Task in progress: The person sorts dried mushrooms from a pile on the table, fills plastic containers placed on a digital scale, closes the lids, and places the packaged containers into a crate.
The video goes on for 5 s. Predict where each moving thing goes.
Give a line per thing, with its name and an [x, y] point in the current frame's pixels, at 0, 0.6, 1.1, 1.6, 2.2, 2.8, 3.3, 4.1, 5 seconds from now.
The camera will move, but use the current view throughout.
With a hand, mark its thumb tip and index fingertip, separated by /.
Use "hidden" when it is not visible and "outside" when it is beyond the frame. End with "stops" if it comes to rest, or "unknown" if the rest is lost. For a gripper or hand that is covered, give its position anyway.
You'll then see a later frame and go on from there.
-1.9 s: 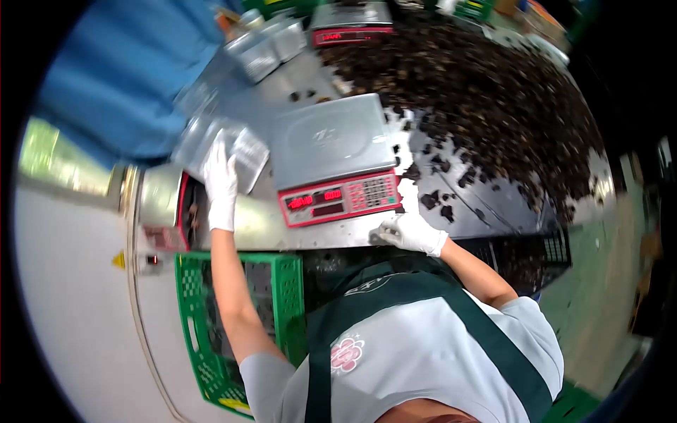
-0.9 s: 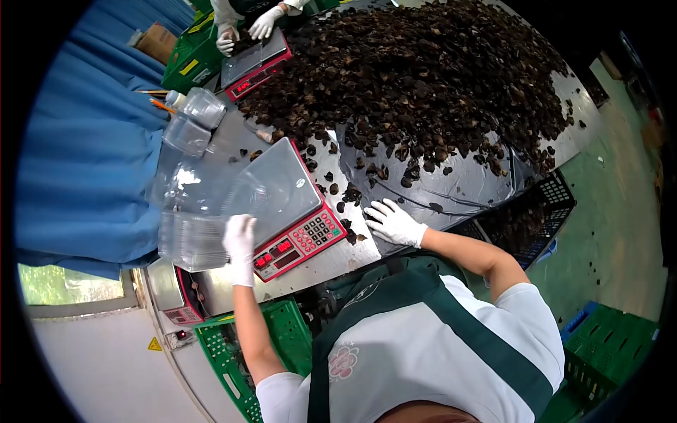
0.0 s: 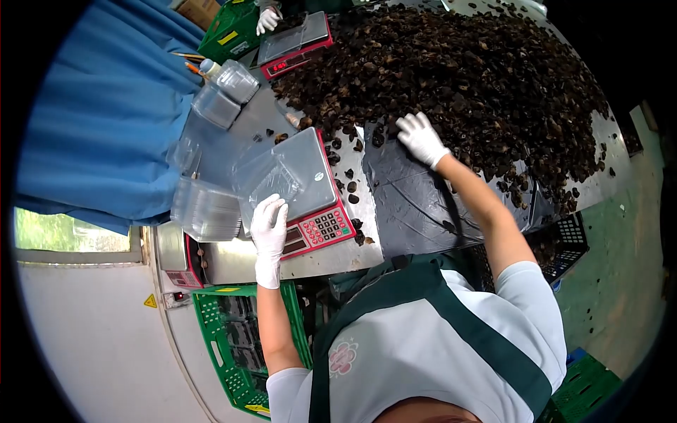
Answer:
left hand: [285, 209]/[281, 203] [405, 201]/[401, 186] [407, 169]/[399, 152] [419, 138]/[414, 111] [374, 67]/[347, 56] [408, 159]/[404, 141] [386, 146]/[374, 129] [417, 216]/[410, 200] [403, 225]/[401, 205]
right hand: [405, 140]/[402, 136] [431, 229]/[426, 214] [497, 139]/[504, 126] [422, 140]/[425, 130] [422, 53]/[440, 44] [419, 168]/[412, 156] [432, 135]/[426, 115] [448, 219]/[442, 211] [457, 204]/[452, 194]

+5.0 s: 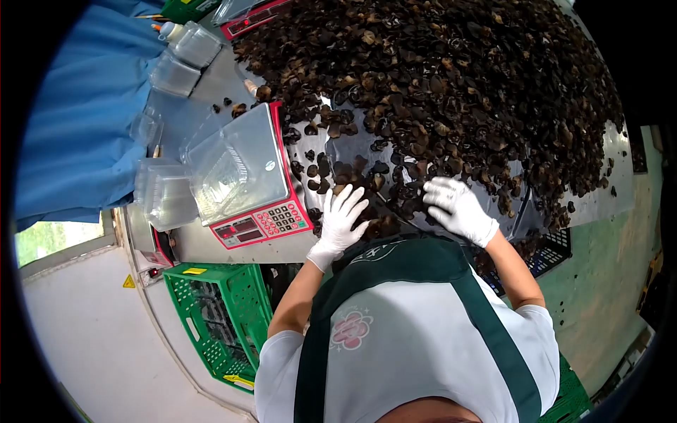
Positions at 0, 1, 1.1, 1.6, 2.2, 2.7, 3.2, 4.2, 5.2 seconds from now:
handful of dried mushrooms: hidden hidden hidden hidden hidden [399, 205] [402, 211] [327, 182] [211, 187]
left hand: [367, 222]/[366, 201] [369, 241]/[361, 199] [371, 240]/[368, 195] [385, 188]/[401, 158] [373, 229]/[377, 200] [383, 236]/[377, 192] [396, 234]/[418, 209] [338, 176]/[332, 172] [263, 163]/[250, 147]
right hand: [431, 210]/[427, 197] [444, 232]/[455, 182] [436, 236]/[449, 186] [408, 181]/[411, 140] [426, 229]/[422, 195] [425, 227]/[427, 179] [411, 227]/[415, 178] [428, 204]/[429, 174] [432, 198]/[428, 186]

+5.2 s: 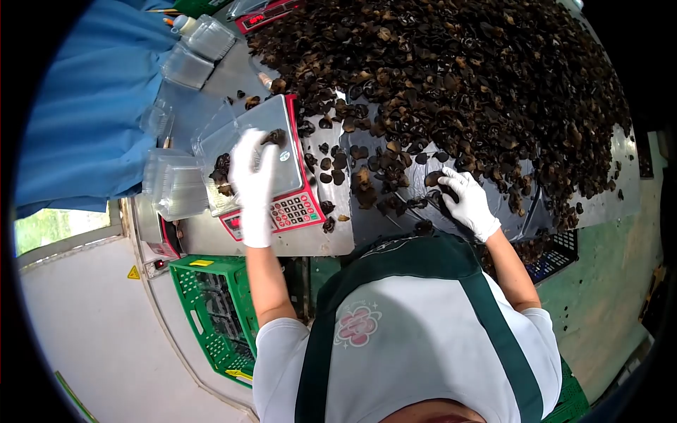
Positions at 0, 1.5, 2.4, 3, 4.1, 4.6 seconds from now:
left hand: [278, 152]/[266, 136] [424, 212]/[434, 198] [236, 157]/[223, 144] [359, 179]/[364, 158] [376, 191]/[393, 186] [268, 186]/[268, 178]
right hand: [445, 194]/[442, 181] [452, 206]/[452, 182] [408, 178]/[410, 175] [535, 222]/[540, 213] [415, 208]/[414, 192] [402, 206]/[401, 191]

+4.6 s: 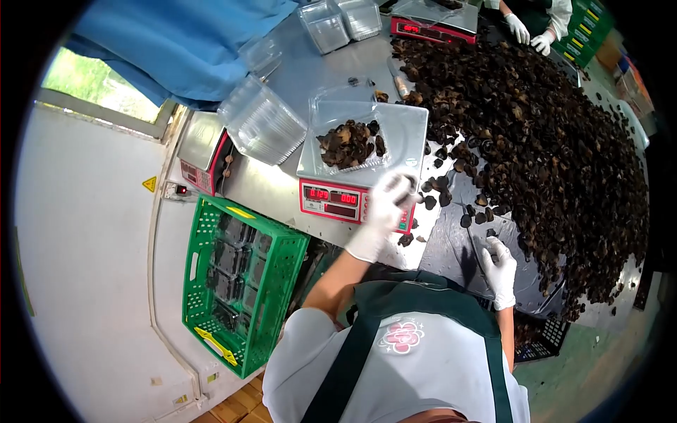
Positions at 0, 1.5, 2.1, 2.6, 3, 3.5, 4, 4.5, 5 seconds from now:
left hand: [405, 180]/[410, 174] [337, 141]/[334, 124] [344, 142]/[341, 121] [310, 133]/[305, 120] [320, 133]/[316, 119] [310, 128]/[305, 116] [316, 129]/[314, 119] [304, 119]/[303, 110] [318, 96]/[319, 93]
right hand: [484, 250]/[489, 238] [473, 161]/[479, 152] [383, 141]/[381, 120] [468, 202]/[475, 187] [468, 190]/[478, 176] [482, 172]/[486, 167] [394, 131]/[393, 116] [449, 138]/[454, 125] [464, 162]/[469, 155]

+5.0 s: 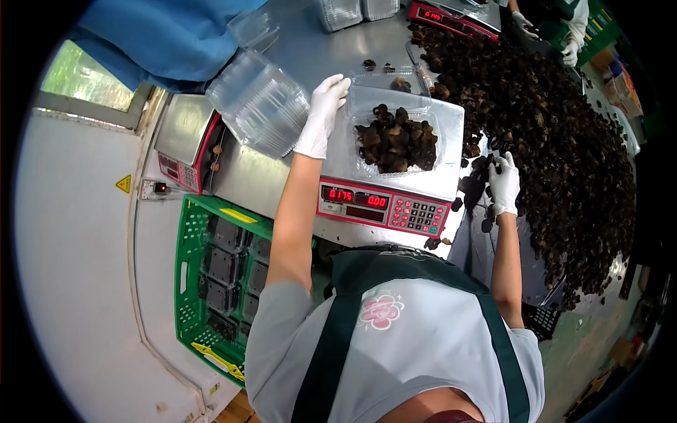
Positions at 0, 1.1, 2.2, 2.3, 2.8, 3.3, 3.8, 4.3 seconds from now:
clear plastic clamshell container: [395, 132] [405, 151] [363, 228] [357, 221] [246, 292] [232, 332] hidden hidden
clear plastic clamshell container: hidden hidden hidden hidden hidden hidden [249, 99] [268, 96]
left hand: [347, 80]/[344, 76] [360, 177]/[358, 169] [324, 230]/[311, 194] [314, 240]/[296, 202] [220, 291]/[229, 270] [218, 323]/[204, 334] [194, 209]/[181, 199] [274, 123]/[269, 116]
right hand: [491, 165]/[495, 158] [443, 182]/[446, 177] [414, 222]/[415, 220] [397, 238]/[398, 230] [338, 282]/[334, 277] [360, 271]/[363, 267] [386, 264]/[386, 260] [442, 276]/[440, 272]

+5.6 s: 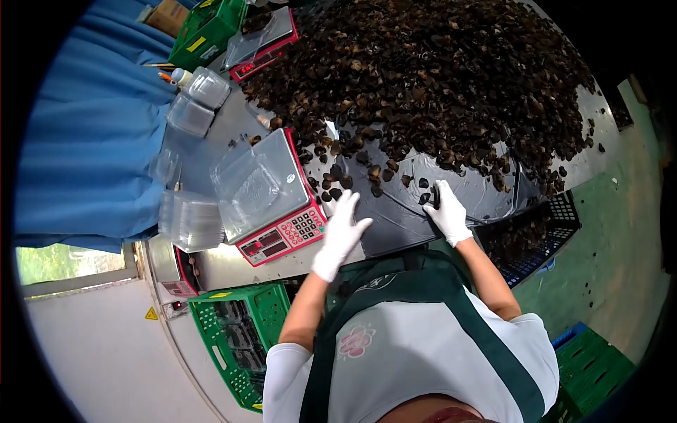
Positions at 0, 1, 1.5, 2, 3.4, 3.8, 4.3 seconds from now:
left hand: [368, 221]/[353, 194] [361, 121]/[348, 107] [360, 86]/[338, 59] [355, 122]/[352, 109] [368, 163]/[358, 148] [381, 204]/[373, 190] [377, 181]/[361, 162]
right hand: [425, 208]/[435, 184] [409, 113]/[410, 96] [366, 74]/[367, 47] [376, 116]/[367, 105] [392, 166]/[387, 156] [425, 194]/[415, 187] [389, 179]/[387, 160]

